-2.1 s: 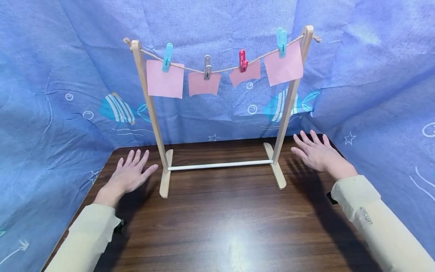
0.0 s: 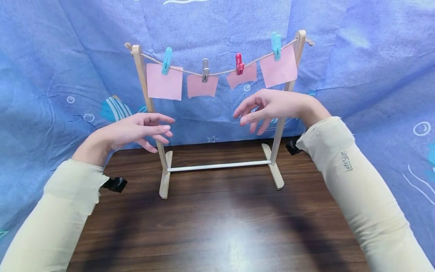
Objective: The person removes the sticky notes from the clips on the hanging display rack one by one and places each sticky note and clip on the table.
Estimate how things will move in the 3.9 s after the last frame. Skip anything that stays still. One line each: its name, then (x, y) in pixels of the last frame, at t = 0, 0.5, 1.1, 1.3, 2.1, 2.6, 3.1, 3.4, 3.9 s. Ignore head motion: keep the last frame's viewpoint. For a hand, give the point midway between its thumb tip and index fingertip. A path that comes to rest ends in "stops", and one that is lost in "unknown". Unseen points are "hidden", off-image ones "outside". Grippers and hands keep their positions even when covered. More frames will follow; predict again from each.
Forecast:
left hand: (169, 125) (176, 123) (177, 104) (175, 102) (169, 101) (165, 103) (164, 103) (163, 103) (160, 102)
right hand: (239, 120) (214, 112) (186, 74) (183, 65) (177, 55) (176, 59) stops

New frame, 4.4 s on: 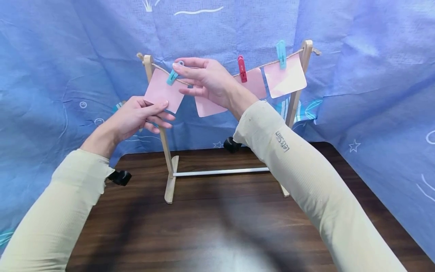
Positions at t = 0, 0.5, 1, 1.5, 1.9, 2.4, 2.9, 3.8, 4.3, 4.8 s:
pink sticky note: (165, 91) (165, 91) (165, 91) (167, 92) (168, 93) (167, 103) (173, 113) (182, 159) (186, 172) (186, 181)
light blue clothespin: (174, 74) (175, 76) (175, 76) (176, 72) (176, 70) (180, 81) (194, 95) (252, 139) (263, 158) (266, 172)
left hand: (169, 106) (169, 106) (169, 107) (170, 107) (171, 108) (169, 114) (170, 124) (173, 163) (178, 177) (178, 185)
right hand: (174, 63) (177, 66) (179, 65) (183, 60) (184, 59) (184, 73) (200, 87) (258, 134) (270, 157) (273, 172)

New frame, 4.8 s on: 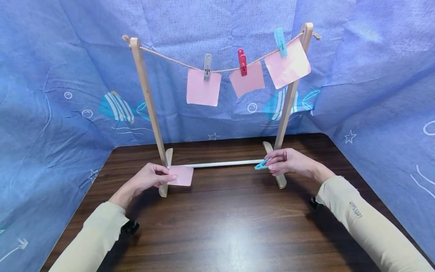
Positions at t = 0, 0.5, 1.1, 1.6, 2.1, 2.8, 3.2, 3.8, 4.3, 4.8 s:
light blue clothespin: (262, 165) (264, 169) (264, 172) (263, 173) (263, 174) (262, 176) stops

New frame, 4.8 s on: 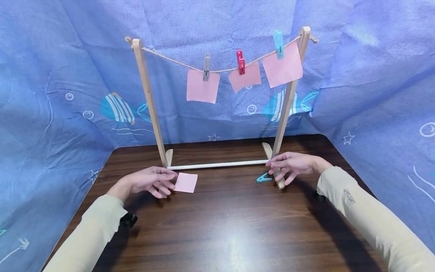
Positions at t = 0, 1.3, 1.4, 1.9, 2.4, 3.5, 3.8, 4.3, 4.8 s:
left hand: (172, 178) (182, 158) (183, 157) (187, 138) (186, 107) (200, 85) (201, 86) (199, 87) (198, 90)
right hand: (271, 166) (250, 144) (248, 143) (239, 132) (232, 109) (219, 62) (217, 60) (212, 59) (211, 62)

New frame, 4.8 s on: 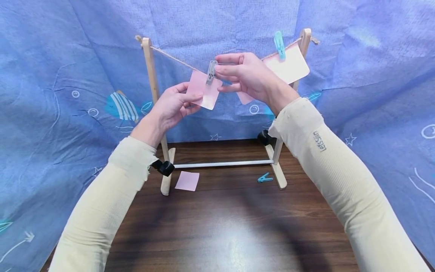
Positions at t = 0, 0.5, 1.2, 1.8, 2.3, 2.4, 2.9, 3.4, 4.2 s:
right hand: (214, 62) (211, 61) (206, 59) (210, 72) (211, 72) (212, 72) (212, 71) (215, 65) (218, 59)

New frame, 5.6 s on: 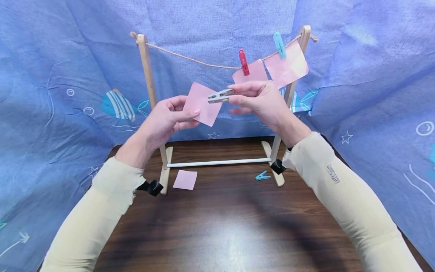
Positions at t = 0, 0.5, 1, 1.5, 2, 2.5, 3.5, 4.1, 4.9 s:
pink sticky note: (203, 104) (209, 135) (212, 154) (213, 167) (214, 171) (207, 176) (214, 179) stops
gray clothespin: (220, 96) (227, 126) (236, 152) (241, 167) (248, 166) (248, 170) (245, 177) stops
left hand: (199, 107) (208, 135) (208, 157) (208, 170) (209, 173) (202, 175) (204, 173) stops
right hand: (228, 93) (236, 123) (244, 151) (250, 167) (255, 166) (253, 169) (250, 175) (249, 174) (250, 170)

